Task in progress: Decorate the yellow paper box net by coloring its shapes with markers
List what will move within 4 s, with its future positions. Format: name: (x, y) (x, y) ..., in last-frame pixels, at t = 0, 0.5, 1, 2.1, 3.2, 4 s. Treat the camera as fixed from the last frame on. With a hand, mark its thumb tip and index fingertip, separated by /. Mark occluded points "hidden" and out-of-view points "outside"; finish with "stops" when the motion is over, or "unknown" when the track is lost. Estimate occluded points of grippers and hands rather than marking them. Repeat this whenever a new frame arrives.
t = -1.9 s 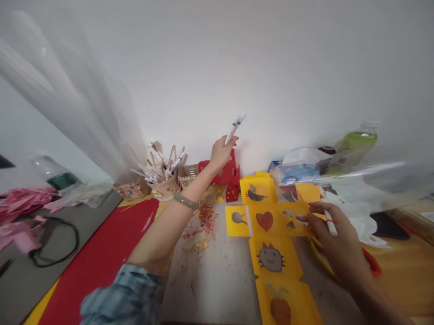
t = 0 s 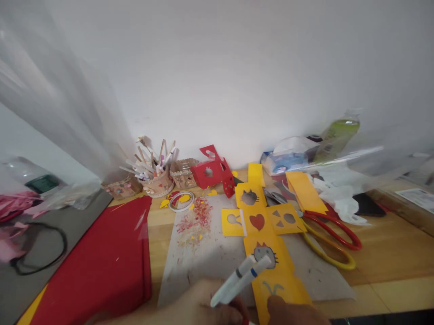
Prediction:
yellow paper box net: (260, 237) (260, 237) (260, 237) (215, 231) (215, 238) (226, 255)
white marker with red band: hidden hidden hidden (280, 194) (246, 219) (297, 181)
pair of white markers with blue and gray bands: (241, 277) (227, 224) (219, 193) (210, 199) (223, 291) (194, 304)

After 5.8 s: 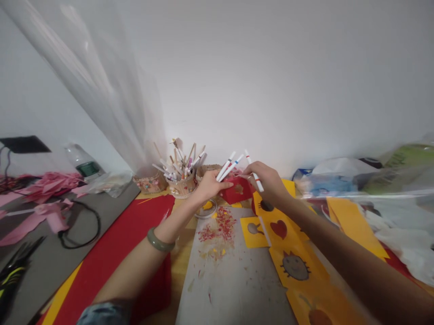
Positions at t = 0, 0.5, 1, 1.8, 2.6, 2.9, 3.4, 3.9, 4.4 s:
red paper box net: (237, 189) (233, 190) (230, 188) (218, 192) (217, 175) (210, 169) (216, 174) (238, 178) (252, 176)
white marker with red band: (254, 171) (257, 173) (257, 171) (308, 162) (247, 187) (252, 170) (259, 170) (293, 188) (307, 189)
pair of white markers with blue and gray bands: (229, 167) (228, 169) (225, 170) (205, 176) (195, 170) (188, 167) (218, 198) (222, 216) (219, 221)
left hand: (235, 185)/(233, 179) (231, 187)/(230, 183) (226, 188)/(224, 187) (208, 193)/(206, 190) (205, 187)/(200, 183) (197, 181)/(192, 179) (202, 193)/(205, 191) (211, 205)/(217, 195) (209, 212)/(213, 206)
right hand: (248, 179)/(244, 179) (247, 174)/(245, 178) (245, 172)/(244, 175) (287, 158)/(288, 161) (240, 196)/(240, 190) (242, 177)/(241, 171) (251, 162)/(244, 168) (260, 186)/(263, 173) (271, 182)/(279, 170)

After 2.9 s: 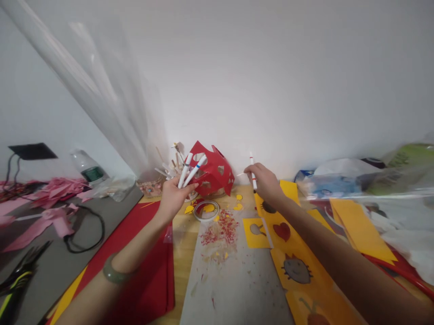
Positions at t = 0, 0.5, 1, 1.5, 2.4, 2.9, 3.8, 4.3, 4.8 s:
red paper box net: (212, 172) (217, 177) (239, 181) (253, 178) (295, 158) (222, 155) (213, 161) (208, 164) (208, 164)
white marker with red band: (253, 172) (260, 172) (293, 189) (308, 191) (359, 180) (253, 145) (235, 139) (226, 137) (352, 207)
pair of white markers with blue and gray bands: (190, 171) (220, 201) (223, 219) (220, 223) (205, 180) (180, 178) (172, 182) (180, 182) (229, 200)
left hand: (199, 184)/(194, 182) (204, 196)/(207, 194) (212, 208)/(219, 198) (211, 215)/(215, 209) (212, 186)/(214, 191) (191, 180)/(193, 182) (182, 186)/(185, 186) (190, 189)/(190, 189) (229, 210)/(223, 218)
right hand: (244, 180)/(242, 173) (252, 164)/(245, 170) (261, 188)/(264, 175) (272, 184)/(280, 172) (316, 172)/(332, 162) (246, 161)/(239, 148) unknown

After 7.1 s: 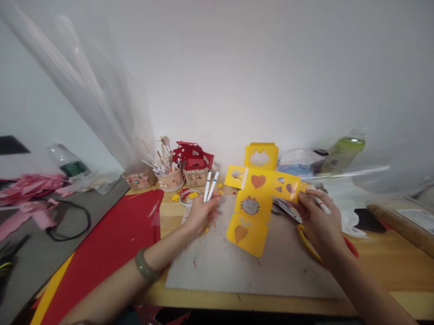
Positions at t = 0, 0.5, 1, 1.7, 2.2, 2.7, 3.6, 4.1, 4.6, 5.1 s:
yellow paper box net: (255, 192) (246, 204) (250, 219) (236, 228) (232, 216) (231, 209) stops
white marker with red band: (318, 201) (310, 208) (311, 205) (300, 228) (300, 234) (281, 220) (279, 217) (294, 271) (318, 232) (275, 226)
pair of white markers with blue and gray bands: (211, 186) (208, 182) (212, 192) (209, 195) (224, 177) (232, 173) (256, 210) (259, 250) (243, 291) (264, 278)
left hand: (222, 197)/(220, 196) (220, 191)/(217, 193) (218, 204)/(214, 209) (210, 209)/(208, 210) (221, 187)/(218, 190) (226, 181)/(226, 183) (255, 227)/(254, 225) (257, 263)/(256, 278) (232, 275)/(232, 273) (242, 258)/(242, 255)
right hand: (298, 194)/(308, 195) (291, 202)/(300, 204) (289, 204)/(294, 203) (277, 230)/(284, 230) (293, 228)/(276, 222) (266, 211)/(268, 224) (256, 215)/(262, 224) (257, 262)/(265, 275) (291, 223)/(296, 232) (250, 222)/(259, 228)

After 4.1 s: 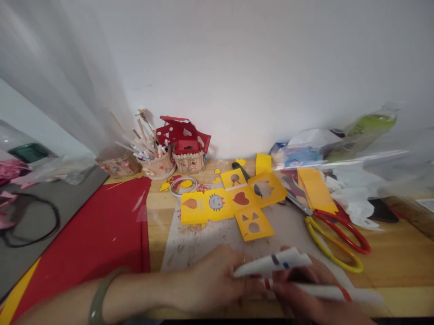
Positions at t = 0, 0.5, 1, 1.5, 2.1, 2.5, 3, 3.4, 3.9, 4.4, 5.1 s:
white marker with red band: (319, 291) (360, 245) (287, 224) (291, 234) stops
pair of white markers with blue and gray bands: (273, 264) (251, 309) (271, 282) (267, 277) (267, 277) (266, 276) (266, 275) (265, 275) (266, 275) (266, 275) (262, 271)
left hand: (272, 285)/(270, 301) (237, 288)/(236, 283) (245, 258)/(244, 253) (246, 257)/(248, 251) (246, 259)/(248, 253) (246, 258)/(248, 251) (246, 257)/(248, 250) stops
right hand: (269, 275)/(277, 289) (318, 229)/(320, 239) (256, 218)/(266, 225) (256, 222)/(268, 232) (256, 223)/(268, 233) (255, 223)/(267, 233) (255, 224)/(267, 234) (256, 226)/(268, 235) (257, 225)/(269, 234) (255, 221)/(267, 231) (257, 221)/(268, 230)

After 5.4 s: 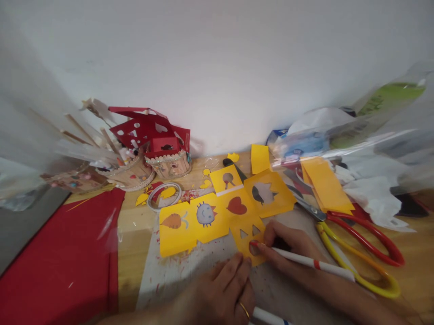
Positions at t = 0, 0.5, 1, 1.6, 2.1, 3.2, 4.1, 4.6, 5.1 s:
white marker with red band: (304, 260) (308, 260) (312, 264) (311, 266) (307, 260) (310, 263) (312, 265) (313, 265) (311, 260)
pair of white markers with blue and gray bands: (269, 318) (274, 323) outside stops
right hand: (259, 242)/(275, 256) (260, 244)/(277, 258) (262, 249)/(281, 261) (262, 252)/(281, 261) (257, 242)/(275, 252) (257, 245)/(275, 257) (261, 247)/(280, 260) (259, 248)/(281, 260) (257, 244)/(276, 252)

